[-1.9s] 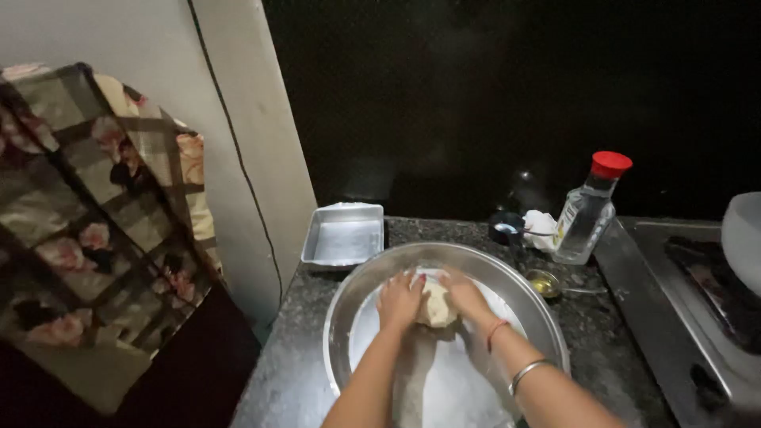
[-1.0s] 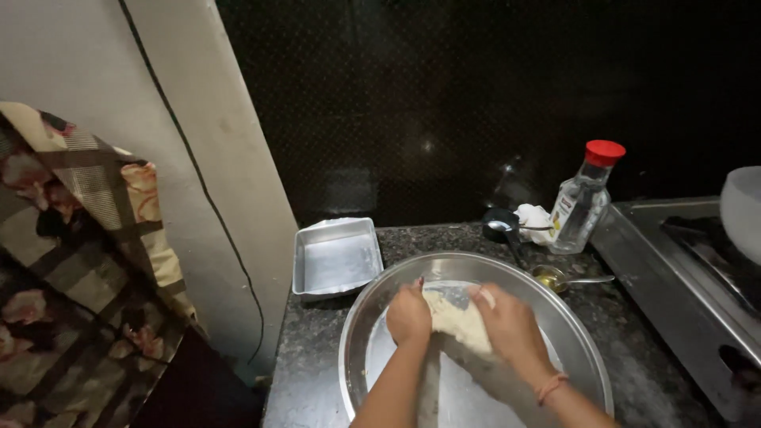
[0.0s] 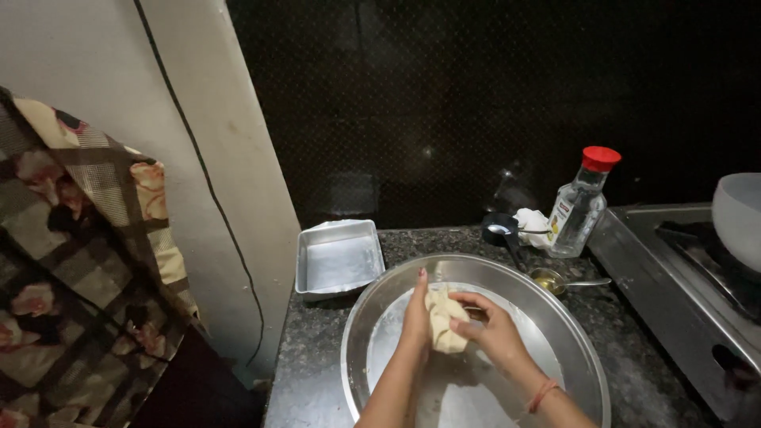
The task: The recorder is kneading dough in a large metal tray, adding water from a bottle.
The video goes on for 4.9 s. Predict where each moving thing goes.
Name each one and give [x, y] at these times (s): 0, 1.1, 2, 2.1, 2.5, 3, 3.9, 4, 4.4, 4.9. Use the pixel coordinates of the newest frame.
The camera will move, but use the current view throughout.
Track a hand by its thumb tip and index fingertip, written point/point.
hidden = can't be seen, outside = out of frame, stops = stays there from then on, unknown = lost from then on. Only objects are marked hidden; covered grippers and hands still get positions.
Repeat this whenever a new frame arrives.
pale dough ball: [446, 321] [471, 323] [454, 318] [460, 321] [470, 319] [457, 327] [472, 324] [473, 330] [467, 342] [467, 332]
left hand: [421, 275]/[453, 290] [475, 323]/[476, 316] [414, 287]/[432, 313] [451, 307]/[445, 301] [480, 325]/[462, 296] [431, 296]/[425, 310] [477, 321]/[468, 309] [477, 326]/[461, 313] [442, 303]/[434, 331] [457, 307]/[429, 324]
right hand: [452, 326]/[451, 299] [468, 285]/[475, 295] [475, 329]/[461, 299] [481, 317]/[459, 295] [484, 299]/[476, 293] [463, 309]/[460, 303] [481, 284]/[468, 290] [474, 286]/[462, 300] [470, 316]/[471, 313] [485, 307]/[478, 309]

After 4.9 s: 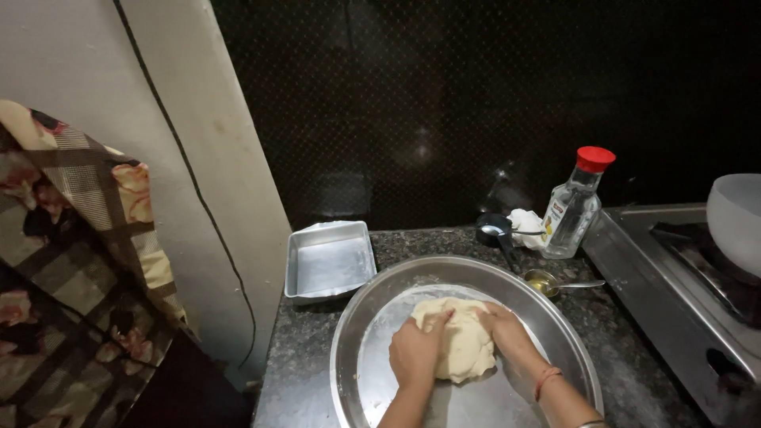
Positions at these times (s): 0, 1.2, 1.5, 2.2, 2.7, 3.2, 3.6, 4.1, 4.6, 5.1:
clear bottle with label: [571, 216] [571, 216] [584, 213] [579, 202] [585, 194] [591, 148] [530, 189] [482, 262] [451, 263] [430, 267]
red bottle cap: [594, 158] [594, 158] [607, 152] [598, 145] [609, 138] [620, 81] [553, 122] [505, 195] [527, 182] [499, 258]
left hand: [450, 314]/[422, 330] [506, 216]/[503, 217] [573, 187]/[557, 188] [582, 152]/[554, 147] [594, 184]/[570, 158] [602, 173]/[563, 110] [542, 210]/[498, 180] [496, 277]/[458, 241] [468, 291]/[433, 249] [440, 289]/[413, 246]
right hand: [479, 313]/[472, 314] [533, 215]/[516, 214] [575, 192]/[573, 192] [574, 158]/[619, 133] [583, 154]/[615, 131] [581, 107]/[620, 70] [519, 140]/[546, 110] [479, 213]/[478, 185] [523, 205]/[516, 161] [494, 269]/[490, 237]

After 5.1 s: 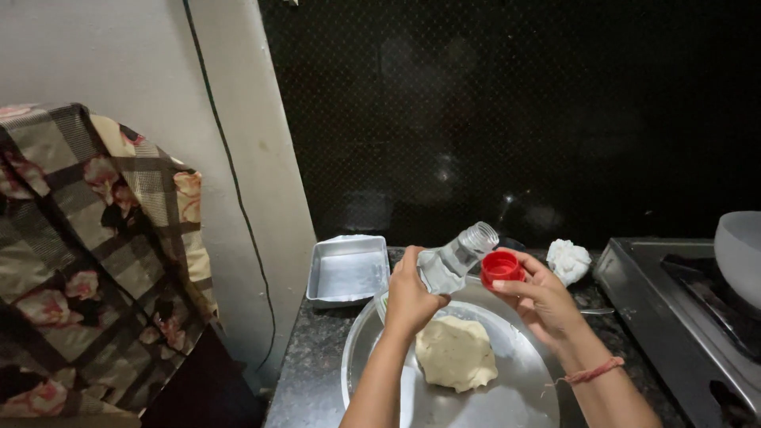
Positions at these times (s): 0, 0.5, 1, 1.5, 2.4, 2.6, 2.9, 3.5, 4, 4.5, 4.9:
clear bottle with label: [438, 273] [427, 277] [425, 276] [425, 277] [425, 274] [426, 271] [429, 246] [447, 210] [447, 223] stops
red bottle cap: [501, 270] [492, 280] [495, 284] [493, 287] [491, 288] [490, 287] [490, 283] [490, 284] [476, 283] [471, 275] [464, 289]
left hand: [446, 298]/[425, 256] [433, 297]/[418, 254] [415, 289]/[418, 254] [410, 291]/[420, 254] [407, 288]/[420, 251] [410, 287]/[419, 250] [432, 271]/[415, 233] [461, 222]/[436, 198] [458, 235]/[435, 209] [426, 271]/[437, 268] [435, 282]/[455, 272]
right hand: [498, 283]/[498, 254] [490, 298]/[489, 267] [492, 300]/[492, 269] [490, 303]/[490, 272] [488, 305]/[487, 274] [490, 302]/[487, 273] [489, 298]/[486, 272] [483, 305]/[484, 279] [473, 307]/[471, 281] [463, 300]/[467, 270] [463, 314]/[459, 278]

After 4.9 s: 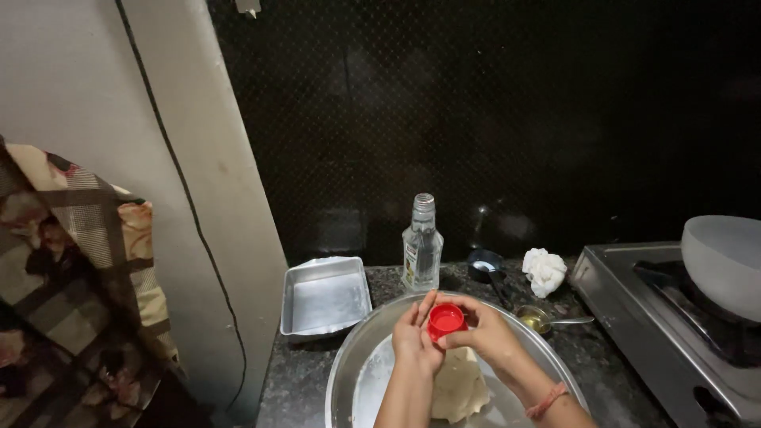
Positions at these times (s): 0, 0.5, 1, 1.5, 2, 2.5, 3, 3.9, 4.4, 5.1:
red bottle cap: [446, 321] [451, 320] [454, 322] [454, 324] [458, 335] [460, 333] [467, 329] [463, 267] [469, 280] [468, 283]
left hand: [414, 306]/[434, 294] [417, 307]/[436, 296] [421, 309]/[439, 296] [419, 308]/[439, 295] [425, 315]/[441, 303] [431, 316]/[436, 316] [436, 317]/[435, 323] [434, 305]/[431, 313] [438, 305]/[436, 314] [439, 302]/[440, 312]
right hand: [446, 344]/[439, 304] [451, 342]/[438, 298] [454, 342]/[444, 299] [453, 344]/[442, 301] [465, 353]/[445, 307] [462, 349]/[441, 304] [471, 347]/[454, 300] [461, 273]/[464, 246] [463, 284]/[479, 268] [469, 287]/[483, 286]

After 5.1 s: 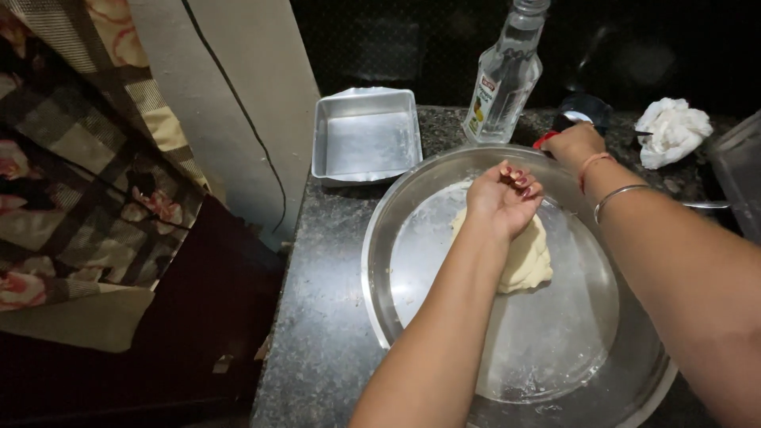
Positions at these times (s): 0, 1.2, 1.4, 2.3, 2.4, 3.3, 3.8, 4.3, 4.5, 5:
pale dough ball: [518, 253] [518, 253] [518, 253] [518, 253] [518, 253] [518, 254] [507, 239] [517, 256] [518, 248] [525, 255]
left hand: [507, 161]/[506, 174] [569, 155]/[569, 161] [549, 120]/[548, 146] [508, 176]/[514, 176] [514, 178]/[515, 188] [498, 195]/[481, 196] [459, 169]/[474, 201] [484, 209]/[481, 200] [517, 241]/[475, 211] [562, 312]/[490, 223]
right hand: [540, 148]/[558, 149] [534, 176]/[508, 177] [512, 197]/[502, 196] [549, 178]/[536, 173] [540, 186]/[541, 179] [527, 208]/[539, 201] [521, 207]/[510, 191] [559, 222]/[547, 214] [537, 214]/[540, 196] [504, 227]/[519, 197]

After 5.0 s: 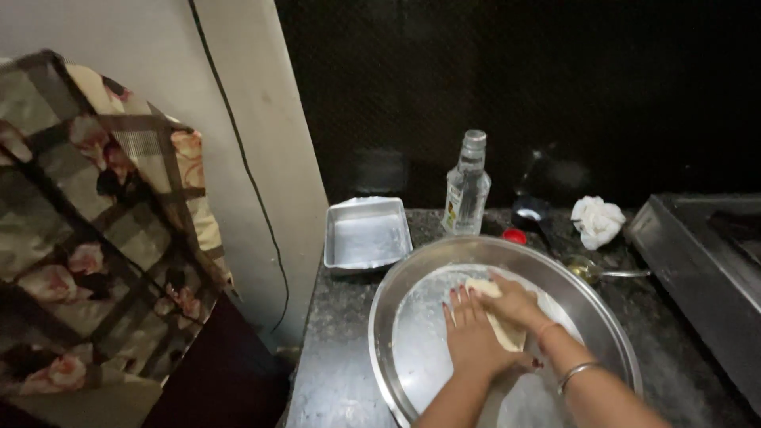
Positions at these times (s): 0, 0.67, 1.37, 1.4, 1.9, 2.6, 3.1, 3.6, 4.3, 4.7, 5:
pale dough ball: [497, 315] [480, 302] [498, 323] [499, 325] [489, 320] [486, 314] [493, 328] [479, 305] [485, 329] [469, 327] [475, 339]
left hand: [533, 360]/[466, 289] [493, 320]/[460, 281] [497, 328]/[458, 283] [501, 333]/[459, 285] [511, 352]/[466, 285] [487, 321]/[458, 279] [508, 345]/[467, 281] [498, 362]/[456, 287] [462, 292]/[449, 284] [442, 283]/[447, 292] [438, 286]/[440, 284]
right hand: [480, 295]/[490, 270] [465, 278]/[476, 290] [498, 332]/[505, 329] [501, 336]/[506, 337] [490, 310]/[479, 281] [492, 337]/[506, 313] [482, 334]/[474, 300] [476, 276]/[480, 275] [504, 316]/[514, 300] [457, 338]/[479, 285] [461, 305]/[469, 293]

